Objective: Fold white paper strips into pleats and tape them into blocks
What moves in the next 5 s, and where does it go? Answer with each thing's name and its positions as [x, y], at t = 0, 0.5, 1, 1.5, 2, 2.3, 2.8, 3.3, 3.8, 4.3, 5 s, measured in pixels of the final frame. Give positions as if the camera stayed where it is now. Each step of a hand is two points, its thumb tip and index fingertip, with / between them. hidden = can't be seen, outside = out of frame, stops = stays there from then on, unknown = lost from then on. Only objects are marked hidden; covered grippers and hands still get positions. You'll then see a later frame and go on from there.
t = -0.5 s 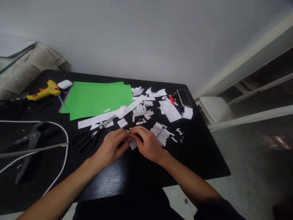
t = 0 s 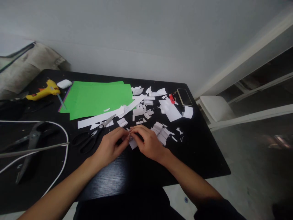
left hand: [129, 137]/[129, 139] [129, 138]/[129, 142] [129, 137]/[130, 140] [129, 137]/[129, 139] [129, 137]/[129, 138] [129, 137]/[129, 139] [128, 137]/[129, 138] [124, 132]/[124, 137] [130, 133]/[129, 133] [131, 135]/[132, 132] [129, 133]/[127, 131]
right hand: [134, 134]/[130, 135] [134, 136]/[128, 137] [134, 135]/[128, 137] [134, 134]/[130, 135] [133, 136]/[130, 136] [133, 136]/[129, 137] [135, 134]/[132, 136] [146, 122]/[140, 121] [130, 138]/[131, 129] [131, 137]/[130, 129] [132, 135]/[131, 132]

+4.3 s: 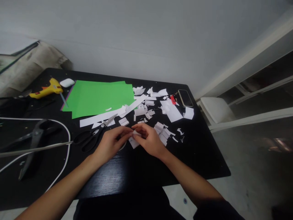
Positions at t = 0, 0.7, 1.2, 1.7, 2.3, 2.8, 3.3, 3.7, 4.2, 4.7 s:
left hand: [132, 135]/[133, 132] [131, 133]/[129, 131] [130, 134]/[129, 133] [129, 131]/[130, 130] [129, 133]/[131, 132] [129, 135]/[132, 132] [129, 134]/[132, 132] [128, 132]/[128, 128] [129, 132]/[128, 129] [129, 131]/[127, 125]
right hand: [133, 136]/[132, 129] [134, 135]/[132, 132] [134, 135]/[134, 131] [133, 133]/[134, 131] [134, 132]/[132, 133] [134, 133]/[131, 134] [134, 132]/[132, 134] [135, 131]/[133, 131] stops

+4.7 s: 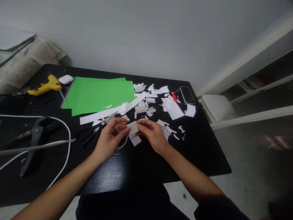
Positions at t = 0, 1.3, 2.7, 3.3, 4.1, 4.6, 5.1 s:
small folded white paper piece: [133, 128] [132, 131] [132, 132] [134, 126] [133, 129] [132, 132] [119, 120]
left hand: [130, 129]/[127, 123] [130, 133]/[133, 130] [129, 132]/[131, 131] [115, 119]/[114, 124] [129, 128]/[135, 125] [131, 140]/[130, 133] [118, 122]/[121, 119]
right hand: [137, 126]/[136, 123] [134, 132]/[131, 132] [134, 132]/[132, 132] [138, 124]/[138, 124] [137, 127]/[137, 125] [135, 131]/[135, 130] [158, 124]/[157, 119]

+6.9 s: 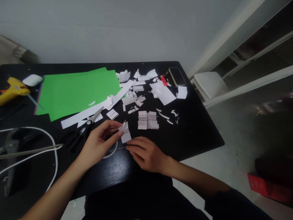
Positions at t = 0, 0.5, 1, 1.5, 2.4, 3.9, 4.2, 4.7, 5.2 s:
small folded white paper piece: [124, 128] [118, 127] [115, 126] [124, 130] [120, 124] [119, 126] [121, 127] [119, 126] [119, 127]
flat creased white paper rectangle: [126, 136] [125, 136] [125, 134] [125, 140] [125, 134] [126, 135] [131, 137] [134, 140] [133, 142]
left hand: [126, 132]/[122, 127] [118, 132]/[115, 121] [116, 132]/[114, 122] [123, 135]/[123, 126] [117, 127]/[116, 124] [116, 131]/[119, 120] [119, 132]/[120, 122] [119, 132]/[116, 122] [119, 132]/[116, 123]
right hand: [132, 153]/[125, 151] [128, 146]/[120, 139] [125, 149]/[122, 138] [125, 151]/[121, 137] [124, 152]/[123, 138] [127, 153]/[125, 139] [134, 150]/[131, 142] [143, 137]/[142, 134] [136, 142]/[132, 136]

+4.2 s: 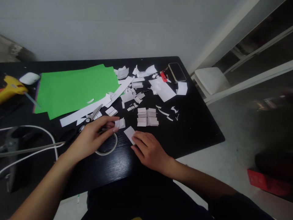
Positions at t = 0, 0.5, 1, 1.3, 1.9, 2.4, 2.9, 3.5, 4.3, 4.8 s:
small folded white paper piece: [120, 124] [118, 123] [117, 124] [118, 124] [119, 125] [124, 129] [122, 127] [115, 130] [101, 120] [109, 128]
flat creased white paper rectangle: [130, 134] [133, 137] [132, 139] [133, 143] [135, 141] [134, 134] [113, 135] [121, 132] [117, 132] [127, 129]
left hand: [118, 129]/[119, 119] [117, 129]/[115, 119] [117, 129]/[115, 120] [117, 130]/[115, 121] [118, 131]/[116, 121] [122, 136]/[120, 124] [118, 137]/[115, 128] [111, 134]/[110, 127] [95, 126]/[97, 123] [107, 135]/[104, 125]
right hand: [133, 147]/[130, 140] [142, 134]/[141, 131] [135, 139]/[131, 133] [137, 139]/[136, 139] [138, 139]/[142, 139] [134, 132]/[138, 128] [120, 132]/[126, 119] [118, 144]/[125, 123] [121, 135]/[123, 128] [128, 129]/[128, 124]

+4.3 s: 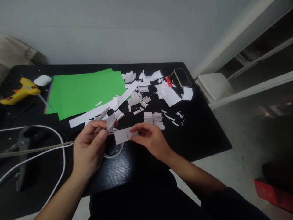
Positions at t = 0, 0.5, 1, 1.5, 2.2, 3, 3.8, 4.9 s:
small folded white paper piece: [111, 123] [119, 131] [128, 136] stops
flat creased white paper rectangle: [126, 135] [135, 133] [139, 133] [139, 133] [137, 133] stops
left hand: [106, 129]/[107, 126] [116, 138]/[114, 128] [124, 145]/[129, 132] [127, 146]/[131, 134] [126, 141]/[129, 128] [127, 141]/[130, 131] stops
right hand: [129, 138]/[131, 131] [136, 133]/[136, 128] [133, 137]/[133, 128] stops

